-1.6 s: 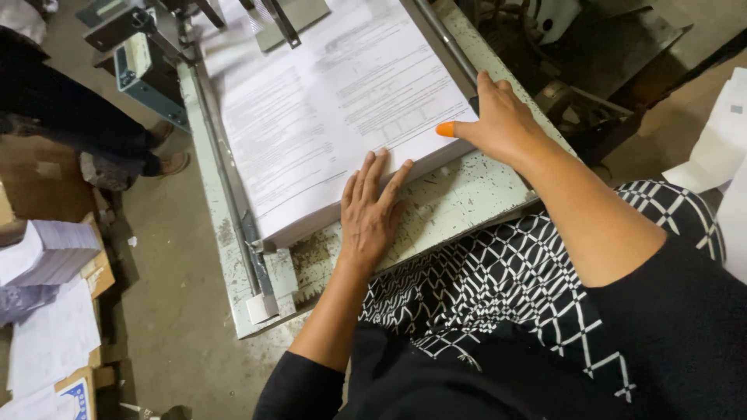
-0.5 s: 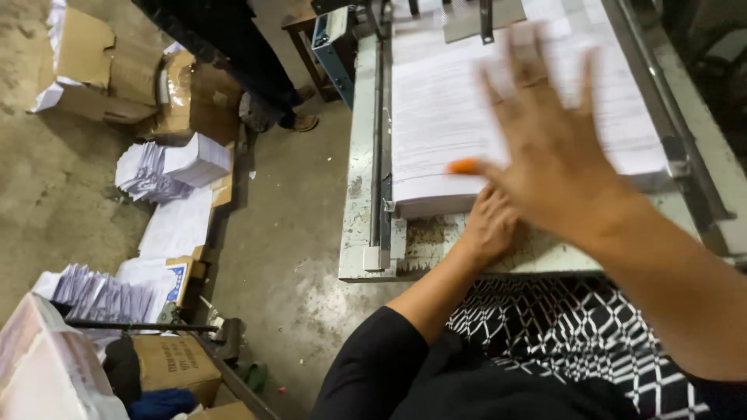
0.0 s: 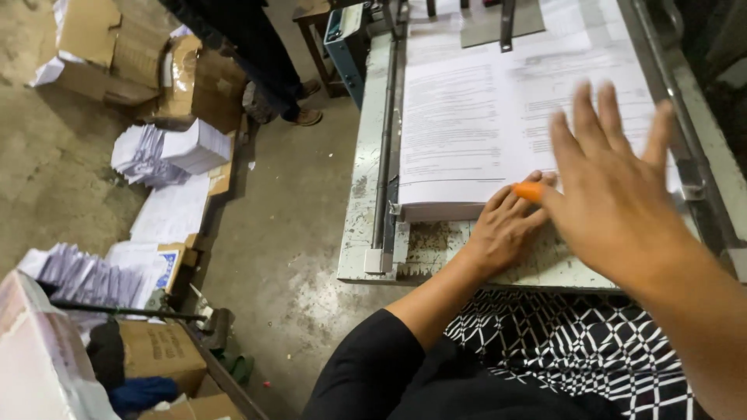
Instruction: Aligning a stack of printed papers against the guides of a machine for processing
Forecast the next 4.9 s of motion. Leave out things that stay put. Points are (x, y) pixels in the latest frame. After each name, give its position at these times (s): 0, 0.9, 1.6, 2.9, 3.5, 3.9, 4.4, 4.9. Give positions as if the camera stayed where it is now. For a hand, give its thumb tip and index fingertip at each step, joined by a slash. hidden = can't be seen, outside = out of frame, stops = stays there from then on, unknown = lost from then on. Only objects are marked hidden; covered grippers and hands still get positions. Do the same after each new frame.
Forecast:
stack of printed paper sheets: (525, 117) (525, 117) (525, 117) (541, 123) (546, 128) (555, 130) stops
left hand: (527, 224)/(562, 197) (537, 223)/(564, 198) (540, 222)/(566, 199) (545, 221)/(579, 198) (553, 226)/(578, 196) stops
right hand: (518, 182)/(555, 106) (549, 255)/(557, 200) (560, 247)/(566, 193) (629, 189)/(708, 127) (614, 182)/(713, 127) (624, 184)/(711, 127) stops

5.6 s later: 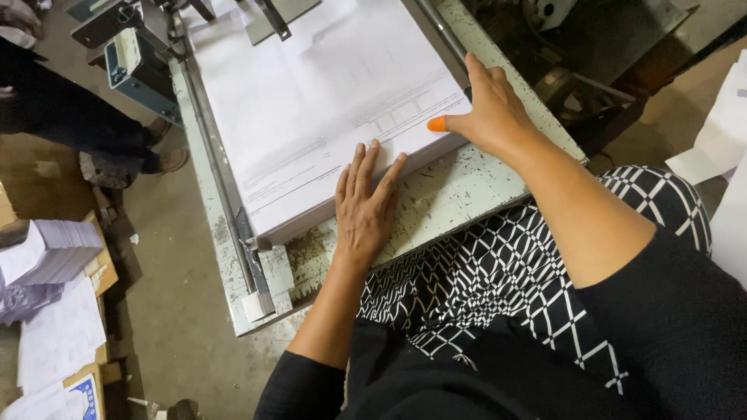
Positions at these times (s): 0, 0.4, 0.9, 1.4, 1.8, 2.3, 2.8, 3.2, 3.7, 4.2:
left hand: (394, 189)/(400, 156) (396, 191)/(401, 160) (376, 192)/(390, 160) (380, 186)/(391, 161) (389, 190)/(395, 163) (386, 196)/(398, 162) (389, 188)/(400, 157) (397, 189)/(401, 158) stops
right hand: (430, 125)/(473, 52) (428, 127)/(473, 55) (430, 131)/(458, 74) (429, 130)/(464, 64) (432, 130)/(467, 75) (439, 132)/(469, 62) (433, 127)/(474, 56) stops

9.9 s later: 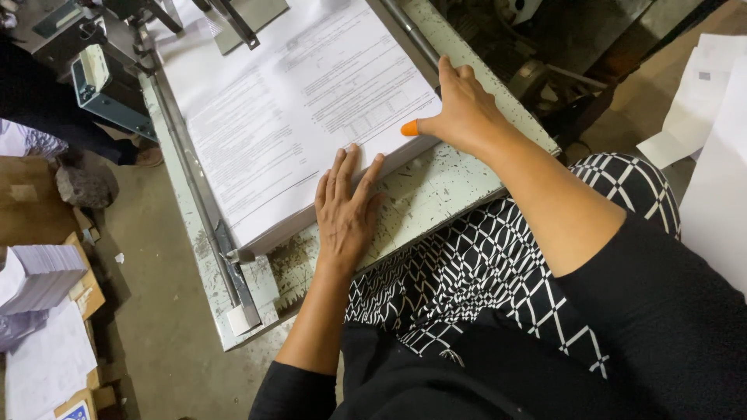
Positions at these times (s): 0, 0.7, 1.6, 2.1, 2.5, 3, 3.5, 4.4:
right hand: (401, 131)/(446, 55) (399, 130)/(448, 56) (400, 131)/(447, 55) (399, 131)/(448, 58) (404, 139)/(442, 75) (403, 139)/(440, 64) (401, 139)/(441, 76) (405, 135)/(445, 74)

